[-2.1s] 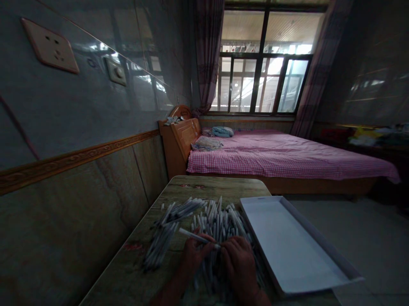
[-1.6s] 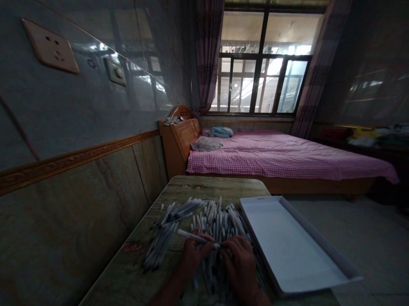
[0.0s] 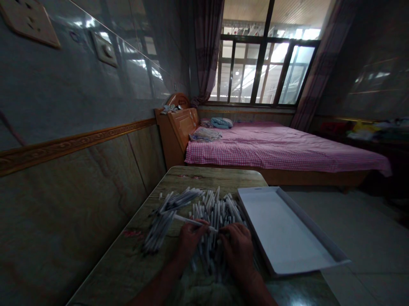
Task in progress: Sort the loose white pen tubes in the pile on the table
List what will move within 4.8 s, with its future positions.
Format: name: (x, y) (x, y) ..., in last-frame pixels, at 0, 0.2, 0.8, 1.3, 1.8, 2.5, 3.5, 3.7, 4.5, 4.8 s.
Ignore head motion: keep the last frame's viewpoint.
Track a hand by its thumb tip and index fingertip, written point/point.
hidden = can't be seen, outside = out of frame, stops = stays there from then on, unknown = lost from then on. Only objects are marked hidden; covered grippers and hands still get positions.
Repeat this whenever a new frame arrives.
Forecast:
white pen tube: (194, 223) (194, 223) (195, 223) (178, 214) (195, 215) hidden hidden hidden hidden hidden
left hand: (208, 223)/(209, 226) (207, 222)/(207, 224) (208, 223)/(207, 226) (188, 213)/(192, 219) (202, 224)/(201, 213) (205, 228)/(207, 219) (186, 244)/(183, 230) (197, 242)/(192, 227) (172, 212)/(171, 208) (172, 212)/(173, 208)
right hand: (224, 233)/(221, 235) (224, 233)/(222, 233) (223, 232)/(221, 234) (237, 232)/(238, 240) (235, 231)/(238, 241) (219, 243)/(213, 240) (226, 235)/(221, 240) stops

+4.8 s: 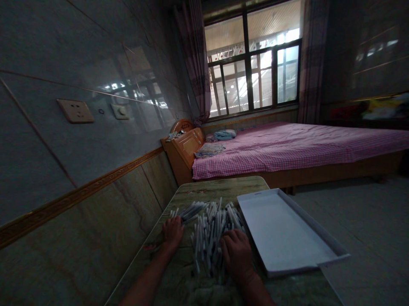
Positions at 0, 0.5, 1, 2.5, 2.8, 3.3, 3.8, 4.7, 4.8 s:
white pen tube: hidden hidden hidden (174, 246) (190, 250) stops
left hand: (180, 227)/(181, 223) (178, 225)/(183, 221) (199, 260)/(204, 255) (182, 248)/(185, 248) (193, 249)/(193, 249) (196, 252)/(197, 251) stops
right hand: (224, 239)/(221, 246) (224, 239)/(221, 246) (222, 243)/(218, 244) (232, 238)/(224, 231) (212, 253)/(208, 253) (211, 252)/(214, 260) (211, 251)/(212, 255) stops

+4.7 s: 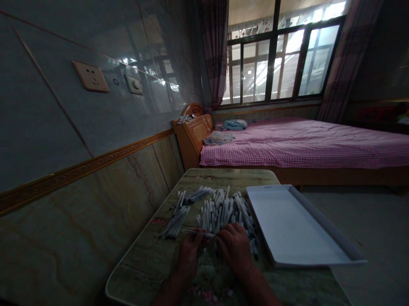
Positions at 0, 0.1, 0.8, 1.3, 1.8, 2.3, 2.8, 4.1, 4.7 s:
right hand: (217, 236)/(218, 240) (217, 236)/(217, 239) (218, 236)/(218, 239) (218, 237)/(217, 237) (220, 234)/(219, 237) (224, 231)/(221, 233) (224, 234)/(219, 231) (236, 226)/(236, 231) (233, 224)/(233, 234)

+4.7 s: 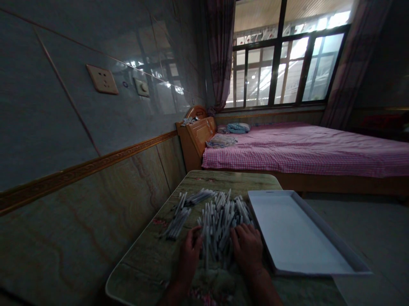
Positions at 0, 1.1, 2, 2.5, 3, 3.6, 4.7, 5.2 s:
white pen tube: hidden hidden (204, 232) (202, 232) (201, 232) (200, 232) (192, 230) (190, 230)
left hand: (203, 233)/(201, 229) (172, 226)/(173, 225) (209, 233)/(207, 230) (207, 230)/(206, 236) (207, 231)/(206, 235) (206, 230)/(206, 234) (197, 227)/(197, 233) (199, 228)/(198, 232)
right hand: (234, 228)/(234, 238) (232, 228)/(233, 239) (222, 235)/(224, 243) (221, 238)/(220, 242) (221, 237)/(220, 239) (223, 235)/(222, 240) (216, 240)/(216, 244) (221, 236)/(220, 235)

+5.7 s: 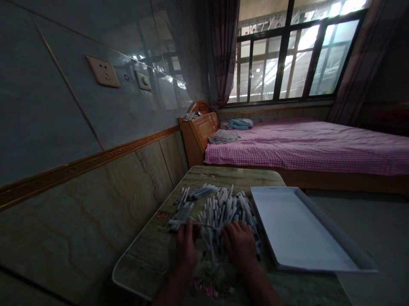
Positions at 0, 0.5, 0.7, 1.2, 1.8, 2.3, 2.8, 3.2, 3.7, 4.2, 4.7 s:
left hand: (192, 219)/(194, 225) (196, 221)/(196, 228) (203, 223)/(204, 225) (216, 239)/(220, 235) (214, 234)/(214, 248) (189, 228)/(192, 215) (200, 227)/(200, 216) (208, 227)/(207, 213) (204, 221)/(202, 211) (207, 223)/(207, 213) (198, 208)/(200, 200)
right hand: (224, 229)/(226, 235) (238, 223)/(240, 232) (234, 227)/(236, 236) (229, 230)/(225, 226) (236, 225)/(230, 227) (243, 219)/(240, 213) (242, 221)/(237, 215) (234, 226)/(229, 220) stops

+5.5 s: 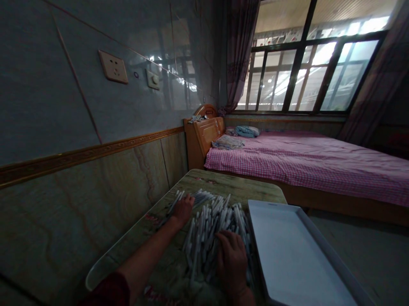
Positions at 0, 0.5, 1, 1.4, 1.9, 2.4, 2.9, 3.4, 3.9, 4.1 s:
white pen tube: hidden hidden (196, 193) (200, 222) (205, 228) stops
left hand: (189, 203)/(193, 203) (194, 205)/(195, 204) (199, 200)/(199, 200) (206, 223)/(208, 224) (216, 234)/(215, 233) stops
right hand: (224, 243)/(216, 236) (222, 243)/(216, 237) (222, 242)/(217, 235) (221, 241)/(220, 231) (225, 239)/(224, 247) (227, 238)/(224, 242) (225, 237)/(223, 244) (224, 238)/(223, 238) (226, 237)/(225, 234) (225, 237)/(224, 242)

